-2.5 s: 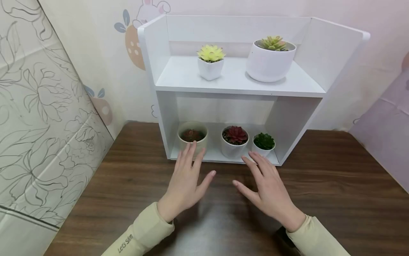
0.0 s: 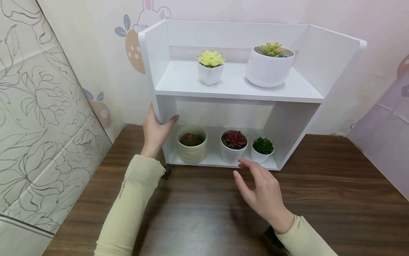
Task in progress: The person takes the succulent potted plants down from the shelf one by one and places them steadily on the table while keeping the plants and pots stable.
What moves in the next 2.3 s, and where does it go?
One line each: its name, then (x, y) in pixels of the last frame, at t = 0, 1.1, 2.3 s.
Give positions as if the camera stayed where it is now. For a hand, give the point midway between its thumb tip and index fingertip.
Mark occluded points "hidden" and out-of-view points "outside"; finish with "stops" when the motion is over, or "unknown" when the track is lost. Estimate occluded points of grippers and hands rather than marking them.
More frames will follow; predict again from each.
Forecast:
right hand: (244, 167) (235, 121) (223, 69)

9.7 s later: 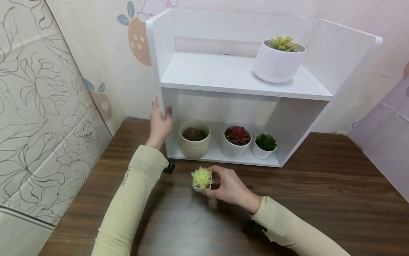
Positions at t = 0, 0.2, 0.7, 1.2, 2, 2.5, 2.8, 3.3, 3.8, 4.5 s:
right hand: (210, 182) (210, 183) (209, 185) (210, 185) (218, 170) (242, 141) (258, 127) (290, 87) (296, 67) (294, 56)

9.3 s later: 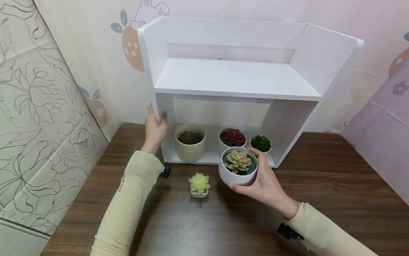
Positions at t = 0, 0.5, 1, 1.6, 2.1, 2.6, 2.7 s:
green-pink succulent in wide round white pot: (238, 168) (237, 175) (236, 179) stops
right hand: (247, 167) (246, 175) (245, 179) (246, 180) (246, 181) (245, 169) (243, 165)

